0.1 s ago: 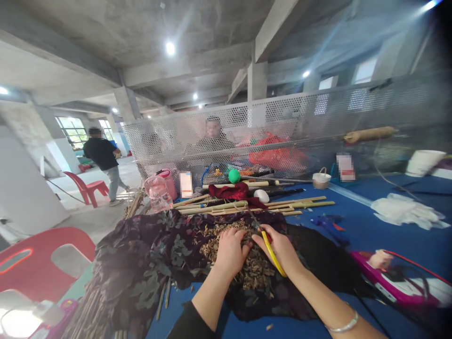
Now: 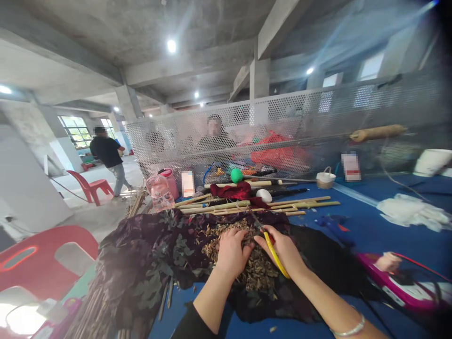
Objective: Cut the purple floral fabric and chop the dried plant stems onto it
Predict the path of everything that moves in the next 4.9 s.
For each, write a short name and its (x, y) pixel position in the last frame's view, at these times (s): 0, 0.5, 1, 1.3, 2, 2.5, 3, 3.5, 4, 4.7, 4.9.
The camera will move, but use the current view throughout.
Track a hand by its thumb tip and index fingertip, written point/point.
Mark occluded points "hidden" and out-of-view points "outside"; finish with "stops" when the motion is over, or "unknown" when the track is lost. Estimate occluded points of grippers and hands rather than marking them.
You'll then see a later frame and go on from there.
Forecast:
yellow and red handled scissors: (269, 243) (268, 244) (299, 261) (296, 256) (301, 264) (295, 273) (288, 282) (281, 274) (281, 273) (278, 270) (276, 270)
pile of chopped dried plant stems: (249, 260) (250, 260) (249, 255) (234, 255) (249, 257) (248, 259) (246, 256) (245, 258) (247, 261) (245, 257) (243, 256)
left hand: (253, 247)/(249, 232) (247, 242)/(249, 233) (247, 252)/(237, 227) (266, 244)/(247, 221) (237, 231)/(220, 222) (238, 237)/(236, 232) (238, 248)/(245, 235) (235, 247)/(241, 240) (234, 248)/(241, 241) (235, 250)/(245, 244) (232, 244)/(235, 236)
right hand: (257, 236)/(260, 228) (256, 237)/(259, 228) (274, 245)/(283, 264) (273, 238)/(278, 256) (277, 247)/(289, 266) (275, 248)/(279, 272) (266, 246)/(264, 281) (260, 243)/(263, 270) (254, 253)/(267, 272) (252, 249)/(264, 273) (256, 243)/(261, 269)

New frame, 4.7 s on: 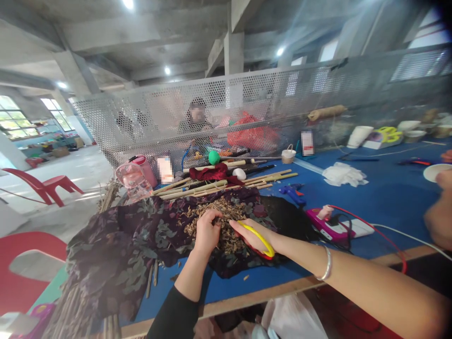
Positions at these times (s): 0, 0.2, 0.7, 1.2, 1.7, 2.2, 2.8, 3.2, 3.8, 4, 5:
yellow and red handled scissors: (250, 234) (249, 234) (260, 241) (258, 239) (250, 234) (248, 236) (250, 235) (256, 242) (249, 238) (250, 238) (276, 231)
left hand: (215, 225)/(223, 218) (211, 219)/(214, 212) (215, 212)/(219, 214) (216, 216)/(208, 209) (219, 220)/(221, 218) (216, 219)/(217, 217) (219, 220)/(220, 218) (209, 211)/(208, 211) (217, 217)/(219, 216) (218, 218)/(219, 217) (238, 242)/(233, 211)
right hand: (229, 221)/(239, 238) (232, 215)/(237, 235) (241, 218)/(245, 240) (235, 217)/(243, 243) (226, 213)/(236, 238) (225, 224)/(240, 238) (225, 219)/(237, 238) (234, 218)/(239, 245) (228, 214)/(233, 239) (227, 220)/(236, 241) (258, 211)/(259, 230)

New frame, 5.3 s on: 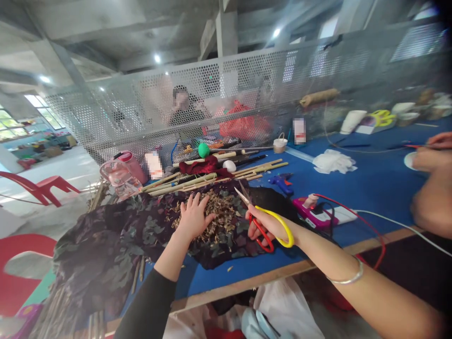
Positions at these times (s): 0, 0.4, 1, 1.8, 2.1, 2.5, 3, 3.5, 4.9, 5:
yellow and red handled scissors: (261, 221) (264, 221) (257, 224) (239, 194) (238, 190) (242, 189) (238, 194) (243, 192) (223, 203) (217, 199)
left hand: (214, 215)/(208, 197) (226, 229)/(228, 222) (209, 210)/(211, 208) (177, 204)/(181, 202) (179, 207)/(185, 202) (178, 208)/(183, 201) (181, 201)/(185, 201) (211, 188)/(214, 189) (199, 202)/(199, 201) (200, 203)/(200, 203)
right hand: (248, 205)/(247, 220) (252, 206)/(249, 220) (242, 213)/(245, 226) (226, 187)/(229, 195) (225, 185)/(228, 184) (231, 185)/(234, 180) (228, 188)/(231, 184) (234, 188)/(236, 184) (212, 202)/(213, 198) (207, 200)/(207, 197)

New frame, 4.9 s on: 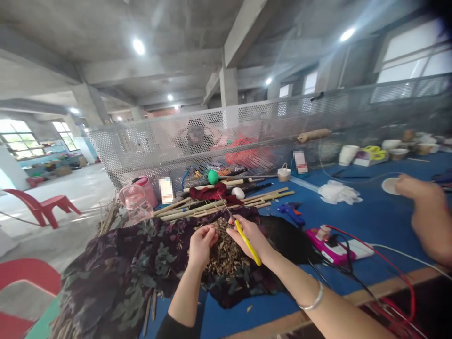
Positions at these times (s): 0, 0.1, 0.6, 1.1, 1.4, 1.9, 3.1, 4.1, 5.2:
yellow and red handled scissors: (239, 230) (233, 226) (224, 223) (227, 222) (230, 220) (231, 249) (232, 251) (243, 253) (239, 254)
left hand: (216, 228)/(214, 227) (217, 229)/(215, 229) (212, 228)/(215, 225) (217, 233)/(219, 227) (218, 233)/(221, 232) (212, 226)/(215, 228) (216, 228)/(219, 230) (200, 237)/(200, 238) (213, 229)/(217, 229)
right hand: (229, 228)/(229, 224) (223, 226)/(223, 223) (218, 228)/(215, 221) (219, 230)/(217, 220) (219, 230)/(218, 220) (218, 251)/(225, 227) (220, 254)/(226, 234) (229, 251)/(236, 238) (225, 257)/(232, 237)

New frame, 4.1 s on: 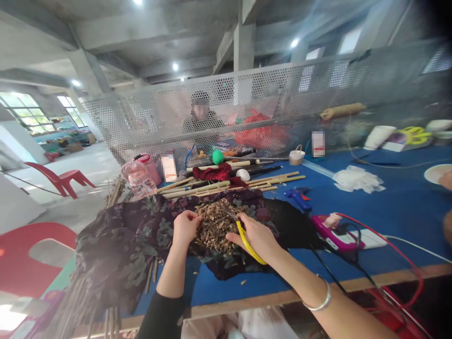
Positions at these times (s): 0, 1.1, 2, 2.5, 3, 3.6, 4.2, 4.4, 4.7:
yellow and red handled scissors: (242, 234) (238, 236) (256, 231) (258, 231) (246, 233) (233, 237) (233, 236) (239, 229) (259, 214)
left hand: (200, 217)/(200, 218) (213, 210)/(217, 211) (196, 205)/(196, 207) (203, 205)/(204, 206) (210, 203)/(211, 207) (222, 214)/(222, 218) (219, 214)/(220, 218) (212, 214)/(212, 216) (225, 194)/(223, 195)
right hand: (228, 232)/(236, 220) (224, 238)/(233, 219) (242, 227)/(249, 213) (244, 226)/(250, 213) (233, 232)/(240, 214) (220, 236)/(227, 218) (223, 234)/(227, 227) (228, 229)/(232, 216) (247, 207)/(249, 201)

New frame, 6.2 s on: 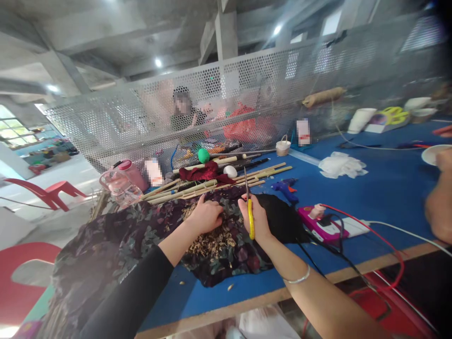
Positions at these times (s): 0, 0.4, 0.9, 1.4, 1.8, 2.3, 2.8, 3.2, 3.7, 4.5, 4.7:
pile of chopped dried plant stems: (210, 236) (203, 228) (210, 233) (197, 229) (210, 232) (207, 233) (208, 236) (208, 234) (205, 232) stops
left hand: (221, 219)/(221, 217) (238, 221)/(239, 217) (217, 211)/(218, 211) (230, 238)/(230, 237) (217, 215)/(203, 200) (226, 219)/(215, 202) (219, 212)/(223, 213) (208, 213)/(211, 206) (200, 195)/(206, 197) (189, 203)/(193, 209) (192, 195)/(202, 204)

